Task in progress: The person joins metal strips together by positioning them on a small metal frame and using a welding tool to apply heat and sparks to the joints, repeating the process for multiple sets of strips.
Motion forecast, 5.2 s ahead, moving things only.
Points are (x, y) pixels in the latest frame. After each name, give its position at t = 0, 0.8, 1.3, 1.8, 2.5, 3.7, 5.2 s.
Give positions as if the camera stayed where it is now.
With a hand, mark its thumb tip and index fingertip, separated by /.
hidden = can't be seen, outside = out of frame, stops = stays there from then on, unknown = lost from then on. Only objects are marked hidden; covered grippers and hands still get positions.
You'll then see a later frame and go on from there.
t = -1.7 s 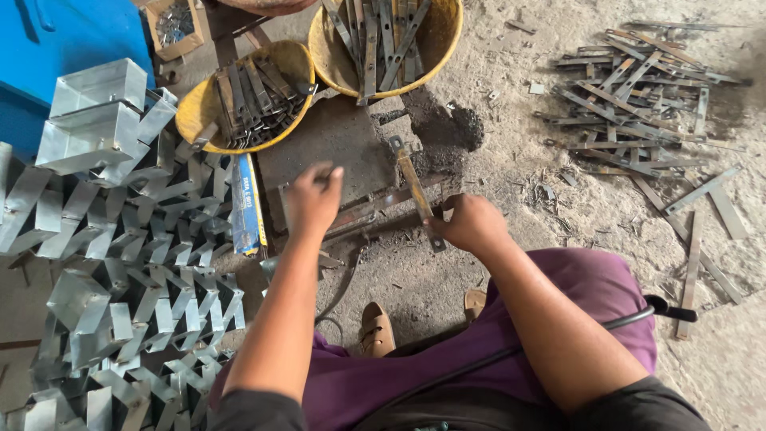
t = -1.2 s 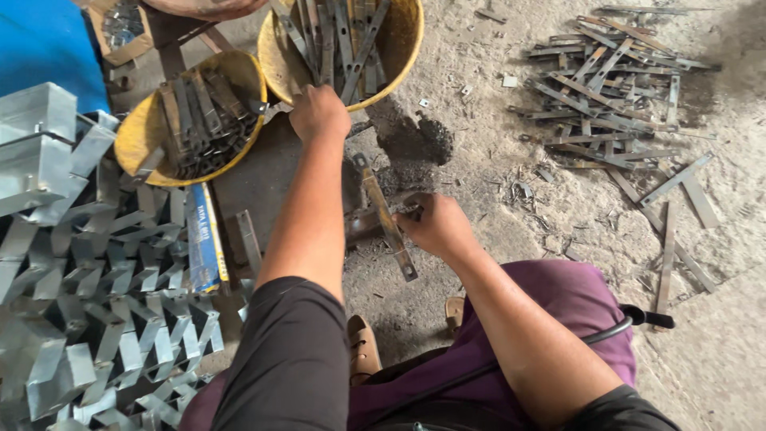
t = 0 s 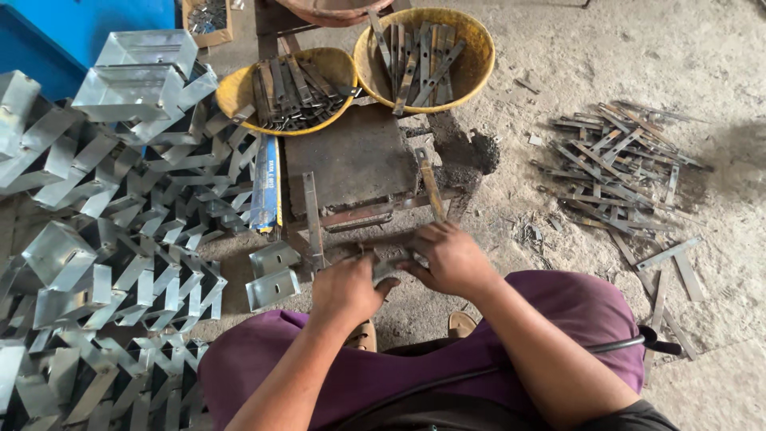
grey metal strip with holes: (385, 266) (386, 279) (380, 210) (377, 213) (389, 210) (379, 214) (386, 209)
rusty metal strip with holes: (433, 194) (433, 194) (433, 194) (433, 194) (433, 194) (452, 202) (443, 198)
black welding electrode holder with cable: (662, 344) (662, 344) (662, 344) (662, 344) (662, 344) (662, 344) (694, 341)
left hand: (400, 283)/(374, 265) (393, 291)/(375, 284) (374, 223)/(376, 207) (379, 222)/(380, 208) (394, 219)/(394, 205) (348, 225)/(355, 193) (392, 238)/(398, 204)
right hand: (398, 267)/(410, 249) (386, 287)/(417, 278) (501, 182)/(500, 184) (484, 195)/(486, 196) (501, 199)/(500, 196) (439, 214)/(421, 181) (705, 329)/(658, 335)

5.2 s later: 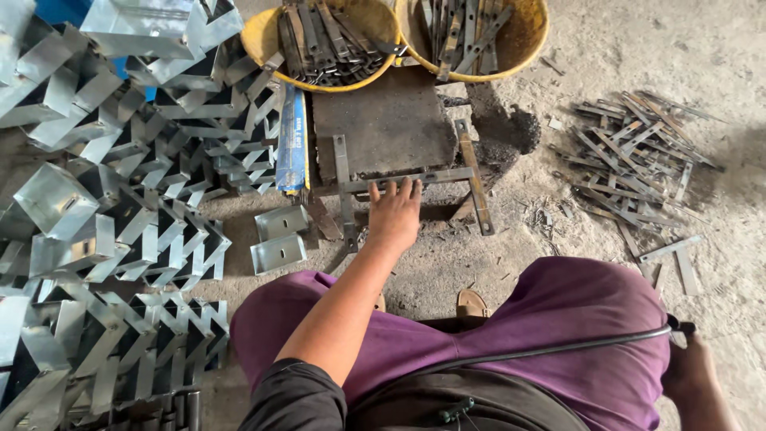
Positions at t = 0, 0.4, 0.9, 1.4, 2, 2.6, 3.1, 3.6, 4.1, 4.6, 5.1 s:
grey metal strip with holes: (407, 180) (424, 175) stops
black welding electrode holder with cable: (683, 330) (685, 230) (573, 182) (521, 198) (518, 194) (514, 196) (511, 195) stops
right hand: (692, 320)/(647, 324) (722, 216)/(689, 207) (557, 184)/(553, 163) (490, 212)/(499, 189) (487, 209)/(497, 186) (483, 209)/(495, 188) (482, 209)/(494, 184) (481, 210)/(493, 185) (479, 211)/(489, 185) (479, 209)/(491, 187) (481, 214)/(491, 198)

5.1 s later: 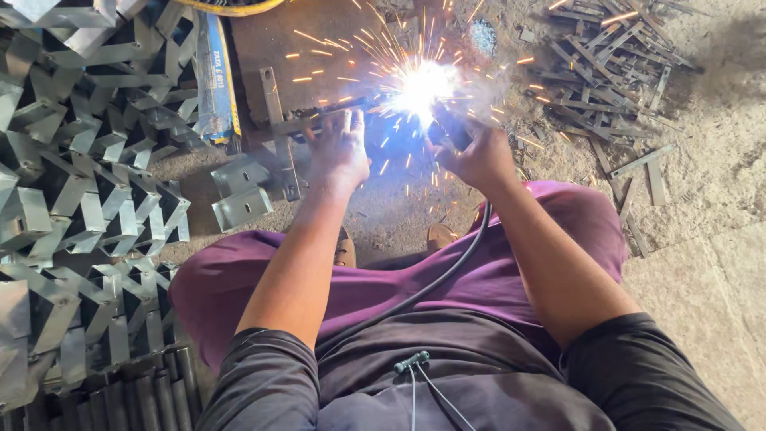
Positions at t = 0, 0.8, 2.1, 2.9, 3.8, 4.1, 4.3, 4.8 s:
black welding electrode holder with cable: (452, 127) (544, 109) (591, 97) (558, 84) (506, 121) (489, 157) (484, 165) (482, 159)
thin welding electrode rod: hidden hidden hidden (264, 157) (277, 252) (371, 226) stops
left hand: (368, 164)/(354, 108) (372, 162)/(359, 111) (262, 148)/(261, 160) (277, 173)/(272, 183) (257, 206)/(277, 212) (377, 227)/(377, 217) (388, 223)/(387, 207) (390, 225)/(392, 208)
right hand: (439, 152)/(450, 132) (530, 144)/(534, 97) (564, 123)/(590, 97) (533, 110)/(561, 78) (485, 146)/(494, 107) (473, 174)/(486, 138) stops

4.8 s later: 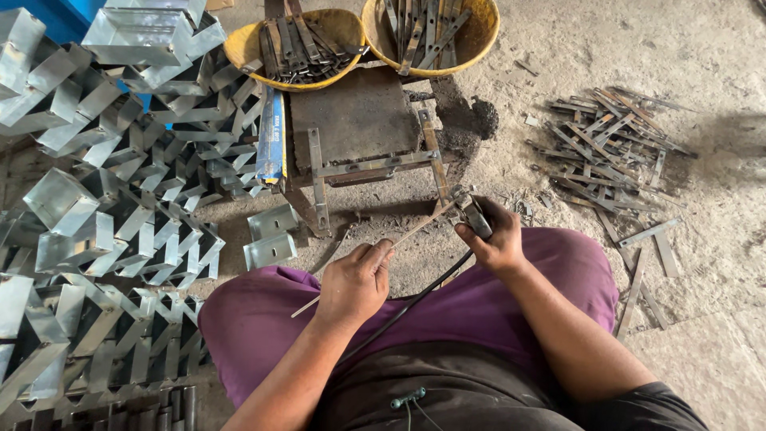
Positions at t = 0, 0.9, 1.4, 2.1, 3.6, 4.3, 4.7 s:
black welding electrode holder with cable: (472, 214) (480, 226) (523, 227) (317, 275) (303, 274) stops
thin welding electrode rod: (376, 256) (394, 167) (435, 135) (276, 206) (273, 210) (268, 216) (269, 216)
left hand: (388, 257)/(391, 242) (320, 170)/(314, 170) (370, 163)/(358, 151) (399, 195)/(395, 153) (401, 193)/(396, 151) (412, 181)/(392, 146) (417, 185)/(397, 148)
right hand: (460, 227)/(473, 200) (476, 252)/(470, 217) (511, 222)/(525, 202) (328, 298)/(311, 246) (318, 293)/(293, 248) (311, 296)/(285, 255) (309, 292)/(288, 257)

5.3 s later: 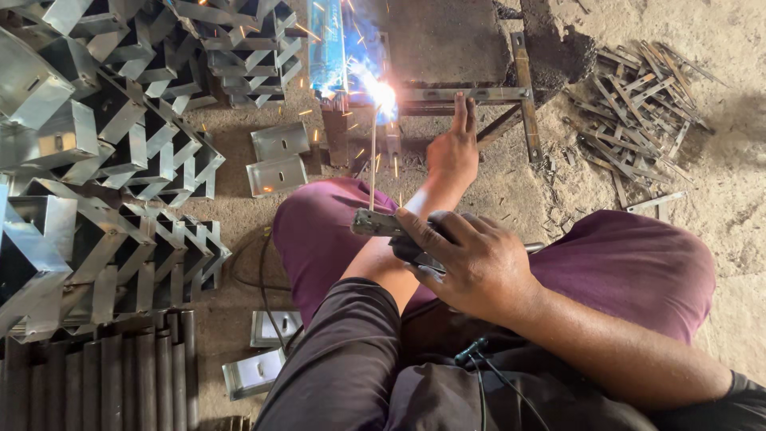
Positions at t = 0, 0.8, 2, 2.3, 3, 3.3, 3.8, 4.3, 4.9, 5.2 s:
grey metal strip with holes: (457, 93) (457, 93) (457, 93) (457, 93) (457, 93) (457, 93) (457, 93) (446, 106) (432, 125) (476, 104)
rusty metal strip with holes: (525, 96) (525, 96) (525, 96) (525, 96) (525, 96) (525, 96) (525, 96) (515, 110) (510, 135) (557, 104)
grey metal strip with holes: (389, 101) (389, 101) (389, 101) (389, 101) (389, 101) (389, 101) (389, 101) (377, 107) (364, 119) (399, 110)
black welding electrode holder with cable: (405, 241) (401, 241) (401, 242) (445, 206) (424, 243) (426, 246) (426, 245) (652, 145) (615, 193) (648, 187)
thin welding electrode rod: (373, 156) (370, 160) (369, 155) (373, 157) (381, 159) (383, 162) (385, 165) (520, 129) (624, 102) (655, 93)
left hand: (455, 146)/(467, 96) (464, 149)/(465, 94) (451, 143)/(461, 96) (458, 137)/(463, 93) (448, 151)/(455, 100) (452, 148)/(453, 94) (450, 152)/(454, 97) (449, 137)/(447, 112) (415, 126)/(413, 127) (439, 113)/(437, 104)
right hand: (411, 267)/(400, 212) (414, 273)/(394, 219) (407, 268)/(395, 216) (430, 237)/(437, 182) (428, 262)/(423, 216) (430, 265)/(424, 221) (429, 267)/(425, 219) (619, 151)/(653, 123) (640, 172)/(627, 179) (663, 169)/(657, 173)

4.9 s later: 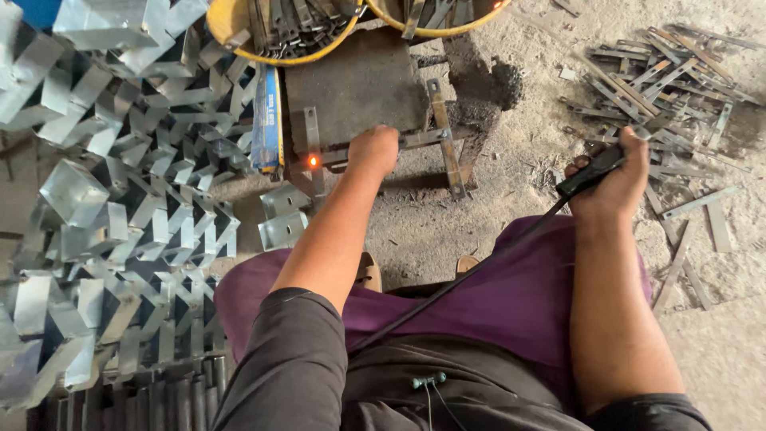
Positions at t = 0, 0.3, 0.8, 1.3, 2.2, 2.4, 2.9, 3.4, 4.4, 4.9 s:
grey metal strip with holes: (378, 147) (390, 123) (317, 99) (314, 94) (319, 87) (321, 86) (317, 82) (316, 81) (324, 81) (324, 82)
rusty metal strip with holes: (445, 138) (454, 103) (267, 66) (269, 72) (283, 70) (286, 70) (282, 72) (280, 76) (293, 78) (294, 78)
grey metal strip with holes: (315, 162) (321, 152) (369, 140) (368, 138) (366, 136) (368, 138) (368, 133) (370, 139) stops
black welding electrode holder with cable: (604, 163) (628, 151) (486, 186) (485, 189) (503, 174) (476, 199) (486, 188) (478, 190) (473, 195) (472, 195)
thin welding electrode rod: (580, 57) (599, 40) (428, 139) (419, 142) (421, 130) (413, 157) (423, 137) (417, 142) (415, 152) (413, 151)
left hand: (385, 146)/(388, 146) (388, 133)/(388, 124) (325, 107)/(322, 94) (328, 104)/(326, 91) (335, 98)/(332, 86) (337, 98)/(334, 88) (320, 91)/(327, 83) (331, 98)/(328, 91) (336, 96)/(329, 97) (336, 95)/(331, 84)
right hand: (626, 133)/(618, 143) (637, 126)/(640, 130) (466, 205)/(491, 165) (463, 207)/(486, 166) (483, 186)/(502, 170) (462, 216)/(481, 173) (471, 198)/(486, 169) (460, 209)/(481, 166) (454, 216)/(471, 172) (454, 212)/(471, 173)

